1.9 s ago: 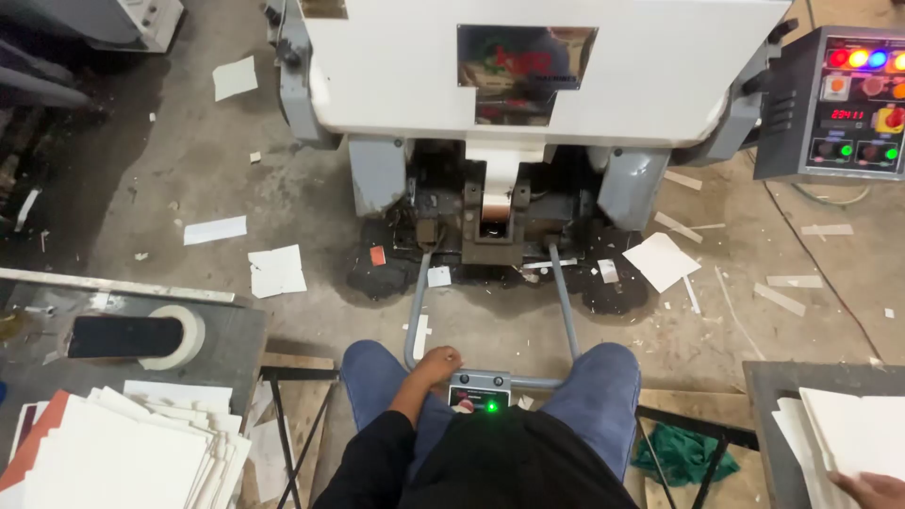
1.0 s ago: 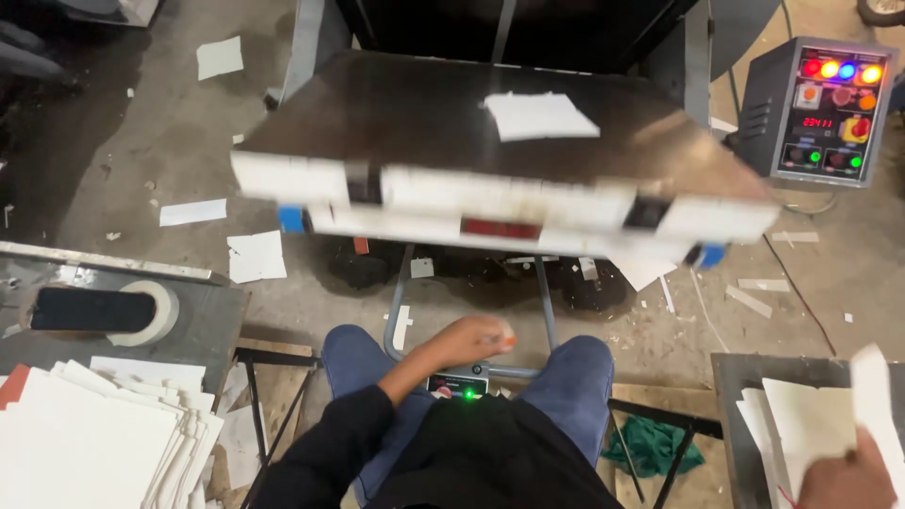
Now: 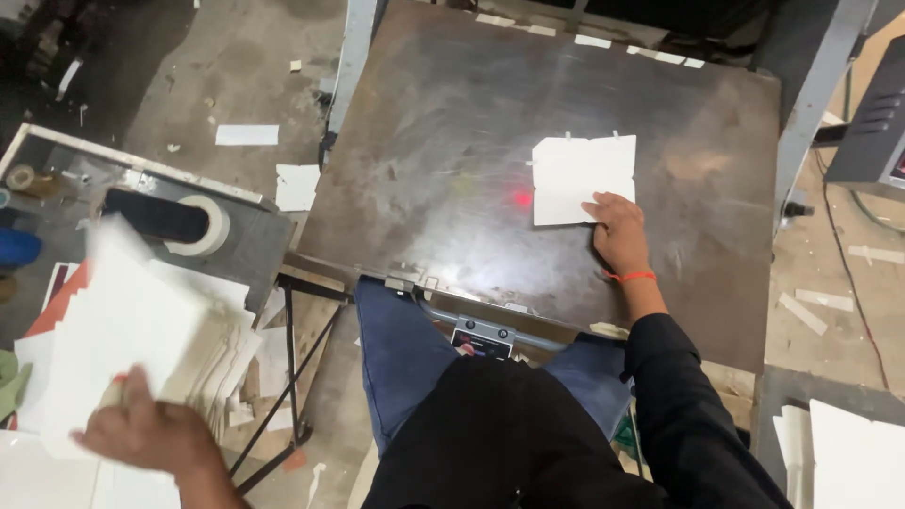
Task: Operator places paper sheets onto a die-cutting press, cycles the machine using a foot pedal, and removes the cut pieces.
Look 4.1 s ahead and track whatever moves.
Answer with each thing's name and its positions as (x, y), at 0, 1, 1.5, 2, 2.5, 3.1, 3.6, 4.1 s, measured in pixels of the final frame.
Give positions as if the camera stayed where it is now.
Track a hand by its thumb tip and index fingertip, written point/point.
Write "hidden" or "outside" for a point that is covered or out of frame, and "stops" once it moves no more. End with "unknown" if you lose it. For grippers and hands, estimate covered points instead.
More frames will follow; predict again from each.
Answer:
white paper sheet: (584, 178) (640, 34) (640, 34) (640, 34) (640, 34) (549, 248) (94, 346) (132, 348)
white paper sheet: (863, 460) (863, 460) (869, 437) outside outside (593, 183) (579, 173) (572, 177)
left hand: (145, 399)/(150, 380) (474, 304)/(473, 294) (471, 326)/(464, 323) (477, 317)/(473, 315) (501, 308)/(511, 309) (517, 306)/(526, 273) (142, 417)/(147, 400) (258, 341)/(255, 335)
right hand: (604, 225)/(585, 206) (768, 260)/(791, 239) (792, 443)/(835, 466) unknown

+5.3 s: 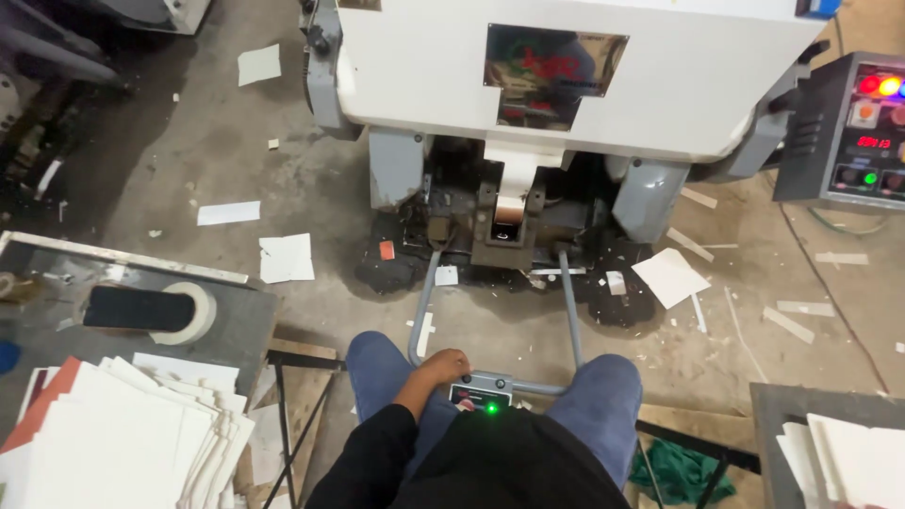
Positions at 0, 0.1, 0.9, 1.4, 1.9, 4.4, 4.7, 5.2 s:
white paper sheet: hidden hidden (575, 133) (512, 295) (101, 441) (144, 393) stops
white paper sheet: (863, 464) (865, 461) outside (557, 231) (540, 216) (578, 97) (557, 176) (351, 299)
white paper sheet: hidden hidden (848, 464) (848, 464) (848, 464) outside (661, 198) (544, 207)
left hand: (473, 370)/(466, 368) (474, 369)/(469, 365) (561, 336)/(569, 335) (486, 361)/(496, 325) (146, 497)/(141, 479) (528, 311)/(536, 303) (560, 252)/(554, 222) (301, 337)/(302, 335)
right hand: (796, 466)/(826, 479) (804, 471)/(828, 485) (875, 448)/(901, 415) (577, 272)/(556, 250) (565, 255)/(549, 240) (896, 435)/(902, 399) (654, 272)/(650, 238) (575, 246)/(553, 232)

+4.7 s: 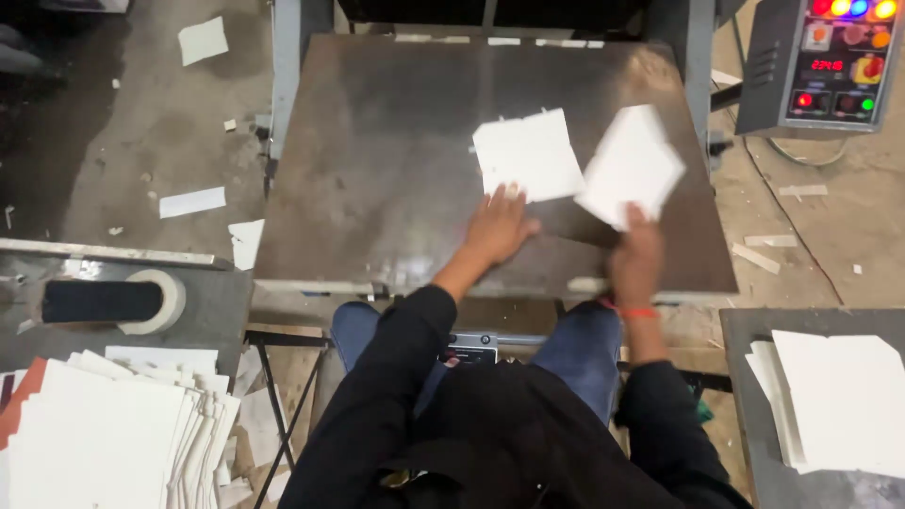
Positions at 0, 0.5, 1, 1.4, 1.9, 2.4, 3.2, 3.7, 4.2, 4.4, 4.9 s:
white paper sheet: (527, 156) (324, 303) (96, 449) (196, 374) stops
white paper sheet: (631, 167) (518, 188) (518, 191) (523, 177) hidden hidden hidden (542, 186) (542, 186) (542, 186) (505, 286)
white paper sheet: (846, 400) (846, 400) (846, 400) (846, 400) (858, 422) (849, 398) (852, 401) (867, 413) (870, 398) (864, 392) (855, 390)
left hand: (538, 232)/(529, 202) (284, 346)/(285, 344) (179, 475)/(154, 479) (440, 356)/(433, 344) (462, 332)/(456, 332) (453, 336)/(448, 335) (467, 334)/(466, 331) (467, 344)/(456, 344) (507, 370)/(506, 359) (577, 312)/(583, 306) (462, 327)/(479, 305)
right hand: (633, 242)/(626, 209) (553, 224)/(530, 213) (519, 233)/(524, 204) (507, 187)/(514, 176) (818, 397)/(857, 414) (809, 417)/(824, 429) (807, 423)/(826, 429) (810, 428)/(859, 445) (842, 424)/(850, 432) (827, 409)/(837, 424) (810, 410)/(840, 422)

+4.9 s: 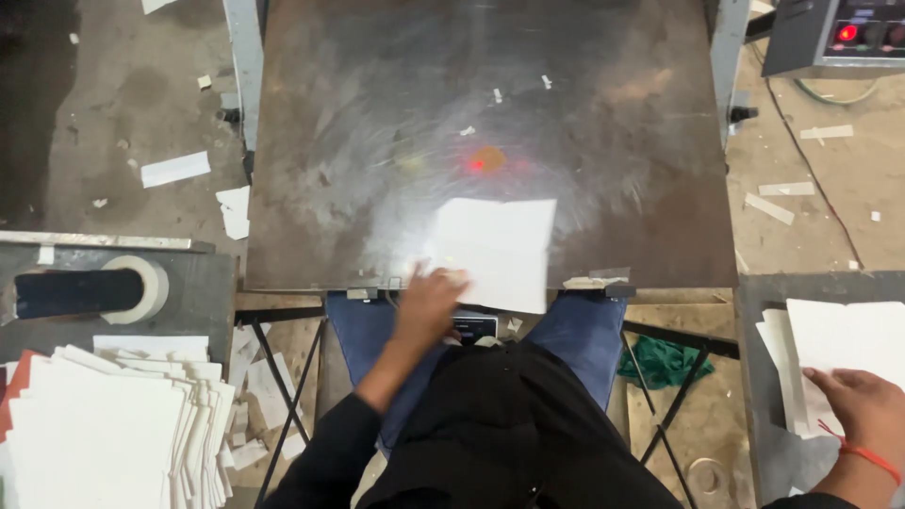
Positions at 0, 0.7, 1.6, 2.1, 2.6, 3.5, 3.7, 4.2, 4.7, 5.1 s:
white paper sheet: (491, 254) (101, 445) stops
white paper sheet: (853, 353) (826, 365) (869, 361) (864, 361) (874, 353) (782, 186) (555, 156) (527, 135) (526, 136) (517, 141)
left hand: (446, 299)/(463, 275) (213, 430)/(193, 431) (483, 317)/(477, 302) (482, 317)/(477, 303) (480, 315)/(476, 303) (481, 326)/(479, 306) (485, 321)/(486, 300) (484, 328)/(486, 301) (480, 325)/(486, 305) (488, 328)/(492, 305)
right hand: (803, 370)/(832, 380) (803, 378)/(830, 374) (800, 385)/(836, 383) (797, 332)/(860, 337) (783, 341)/(825, 345) (737, 257)/(758, 222) (582, 202)/(559, 178) (571, 173)/(544, 157) (537, 194)/(541, 155) (519, 168)/(530, 137)

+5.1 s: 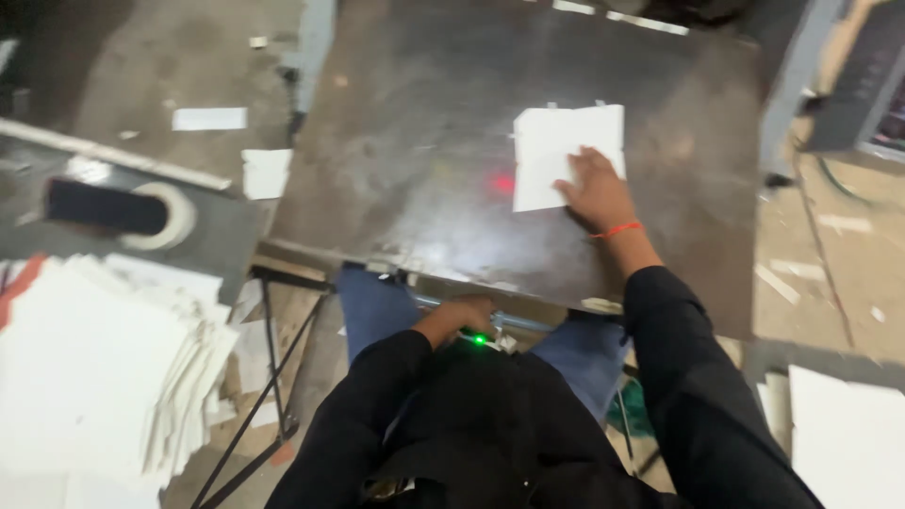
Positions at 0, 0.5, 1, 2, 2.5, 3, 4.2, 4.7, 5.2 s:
white paper sheet: (567, 156) (638, 16) (638, 16) (638, 16) (584, 146) (241, 269) (113, 317) stops
white paper sheet: (851, 438) (851, 438) (853, 455) (852, 446) (664, 177) (567, 160) hidden hidden hidden
white paper sheet: hidden hidden hidden hidden (850, 448) (850, 448) (850, 448) (832, 422) (847, 441)
left hand: (488, 335)/(496, 314) (466, 312)/(459, 302) (454, 345)/(444, 343) (483, 308)/(480, 306) (579, 253)/(576, 207) (193, 322)/(203, 304) (468, 301)/(462, 297) (460, 302)/(457, 300) (451, 283)/(438, 281)
right hand: (560, 183)/(576, 156) (542, 233)/(541, 216) (801, 456)/(819, 482) (794, 470)/(795, 466) (647, 250)/(642, 215) (591, 208)/(566, 185) (795, 353)/(808, 350) (822, 412)/(844, 433) (780, 439)/(789, 465)

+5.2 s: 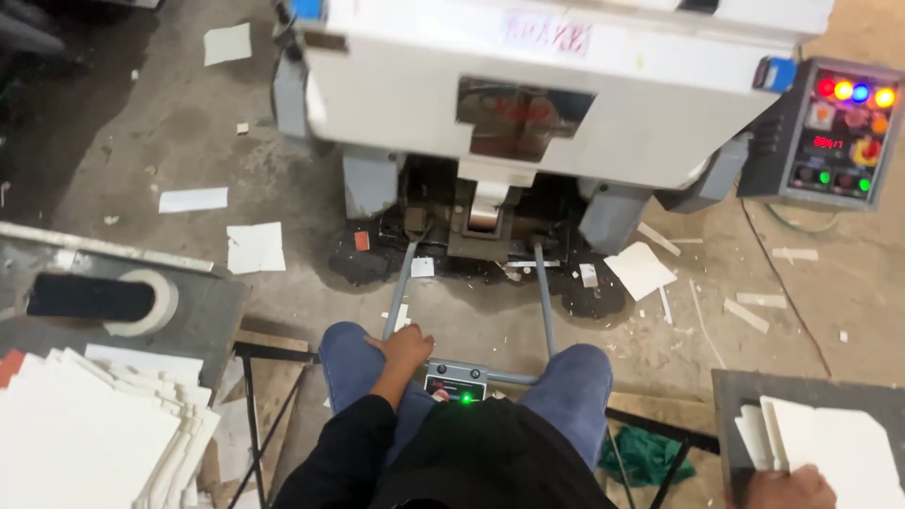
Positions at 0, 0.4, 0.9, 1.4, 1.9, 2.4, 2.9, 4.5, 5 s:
white paper sheet: hidden (576, 133) (491, 291) (66, 442) (81, 446) (81, 446) (81, 446) (81, 446) hidden
white paper sheet: (837, 452) (861, 326) (535, 211) (523, 197) (533, 199) (574, 71) hidden (501, 291) (85, 442)
white paper sheet: hidden (843, 457) (843, 457) (843, 457) (843, 457) (843, 457) outside (562, 232) (564, 211)
left hand: (433, 343)/(421, 342) (527, 319)/(539, 322) (466, 356)/(474, 318) outside/(79, 499) (294, 379)/(288, 364) (449, 341)/(452, 340) (448, 349)/(444, 359) (475, 348)/(483, 318) (148, 474)/(130, 466)
right hand: (777, 457)/(792, 483) (845, 401)/(846, 369) (550, 255)/(529, 233) (550, 240)/(524, 222) (520, 223)/(526, 203) (744, 316)/(782, 309) (773, 462)/(799, 472) (557, 266)/(537, 240) (566, 250)/(539, 231)

